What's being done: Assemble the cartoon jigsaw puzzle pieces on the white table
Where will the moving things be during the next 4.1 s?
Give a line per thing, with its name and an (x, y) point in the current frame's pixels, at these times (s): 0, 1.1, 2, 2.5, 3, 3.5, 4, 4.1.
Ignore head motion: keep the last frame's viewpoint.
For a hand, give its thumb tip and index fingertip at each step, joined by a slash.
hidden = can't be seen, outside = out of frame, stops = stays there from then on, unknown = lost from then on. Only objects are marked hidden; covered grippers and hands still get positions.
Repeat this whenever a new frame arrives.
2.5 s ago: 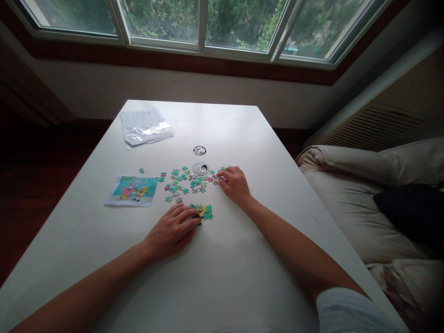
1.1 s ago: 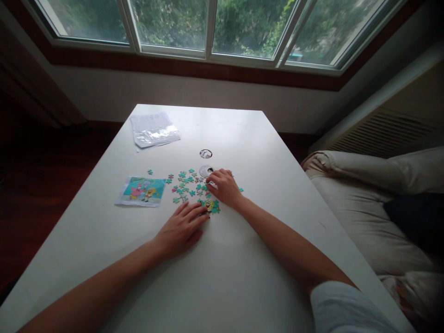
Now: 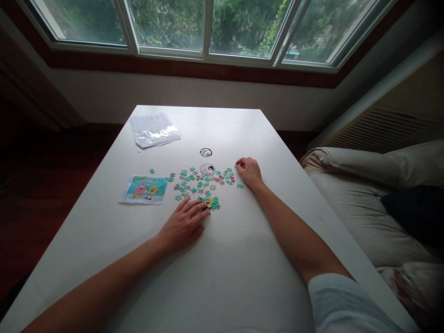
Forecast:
left hand: (202, 226)/(210, 215) (207, 234)/(214, 229) stops
right hand: (239, 166)/(237, 166) (203, 192)/(204, 189) (203, 194)/(202, 192) (207, 193)/(203, 193) (207, 196)/(202, 197) stops

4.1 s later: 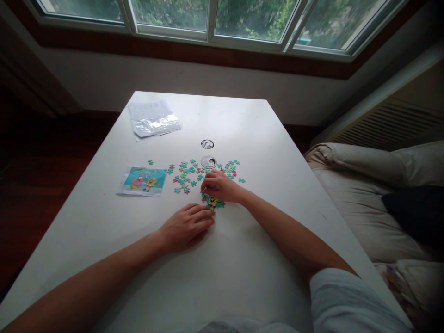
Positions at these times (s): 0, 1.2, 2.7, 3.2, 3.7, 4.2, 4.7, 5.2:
assembled SpongeBob puzzle section: (213, 202) (212, 204) (211, 203) (209, 202) (214, 216) (209, 211) stops
left hand: (206, 230)/(214, 225) (202, 219)/(210, 207) (201, 217)/(209, 206) (201, 216)/(208, 207) (205, 223)/(212, 218) (202, 216)/(205, 214) (177, 187)/(177, 187) (180, 193)/(180, 191)
right hand: (206, 190)/(203, 191) (207, 192)/(203, 191) (207, 190)/(202, 191) (207, 186)/(203, 187) (202, 185)/(201, 187) (210, 175)/(208, 178) stops

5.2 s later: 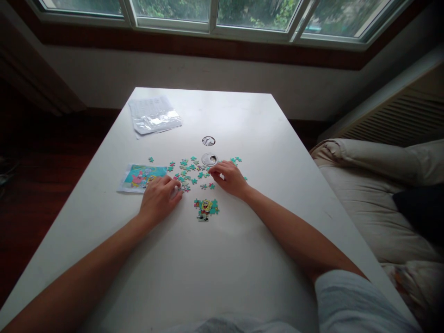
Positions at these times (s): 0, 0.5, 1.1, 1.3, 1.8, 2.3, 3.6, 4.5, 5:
left hand: (181, 191)/(180, 189) (180, 193)/(181, 190) (182, 192)/(180, 190) (181, 192)/(182, 189) (182, 193)/(186, 190) (185, 194)/(188, 191) (183, 193)/(187, 188) (183, 192)/(187, 183) (162, 174)/(160, 164)
right hand: (214, 174)/(210, 176) (213, 174)/(210, 176) (219, 167)/(216, 168) (220, 167)/(216, 168) (234, 155)/(230, 155) (243, 156)/(240, 156) (239, 159)/(233, 158) stops

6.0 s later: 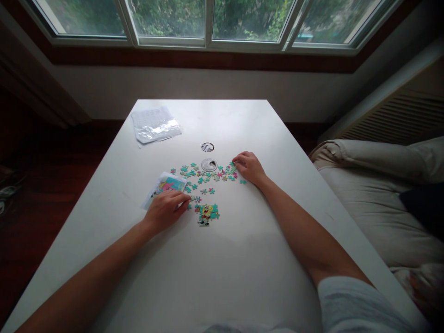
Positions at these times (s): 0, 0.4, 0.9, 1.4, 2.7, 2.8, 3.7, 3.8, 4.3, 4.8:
cartoon reference picture card: (164, 191) (159, 192) (159, 204) (163, 204) (155, 218) (153, 216) (148, 204) stops
left hand: (187, 202)/(190, 201) (180, 195)/(183, 192) (186, 208)/(191, 196) (158, 196)/(157, 189) (179, 232)/(179, 229) (176, 229)/(173, 229) (178, 198)/(175, 197) stops

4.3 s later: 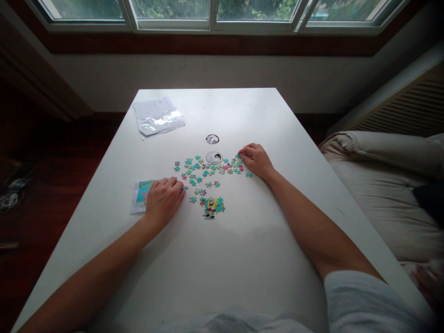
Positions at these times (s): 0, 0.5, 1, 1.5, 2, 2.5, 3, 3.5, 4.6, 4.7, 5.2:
left hand: (184, 191)/(182, 191) (182, 193)/(182, 192) (184, 197)/(184, 196) (187, 194)/(188, 195) (196, 194)/(196, 195) (202, 211)/(204, 209) (209, 225)/(215, 217) (210, 223)/(215, 217) (210, 224)/(216, 219) stops
right hand: (243, 156)/(238, 155) (242, 156)/(238, 155) (242, 156)/(238, 155) (240, 154)/(236, 154) (203, 187)/(204, 189) (205, 189)/(205, 189) (207, 192)/(207, 194) (206, 194)/(208, 193) (207, 188)/(207, 188) (205, 189)/(205, 187) (204, 195)/(203, 192)

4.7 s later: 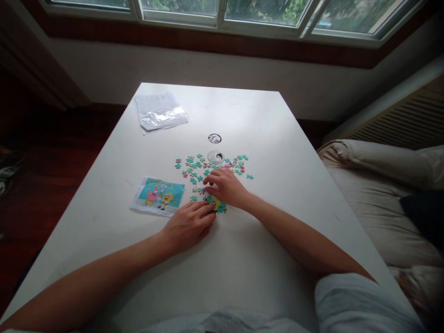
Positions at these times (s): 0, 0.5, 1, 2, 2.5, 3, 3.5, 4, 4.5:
small teal patterned puzzle piece: hidden hidden hidden hidden (210, 179) (214, 181) (210, 186) (207, 193) (207, 194)
right hand: (206, 188)/(205, 186) (204, 194)/(203, 191) (212, 181)/(207, 179) (211, 181)/(210, 179) (213, 181)/(209, 180) (218, 186)/(216, 184) (213, 187)/(209, 186) (211, 191)/(207, 193) (209, 192)/(207, 194)

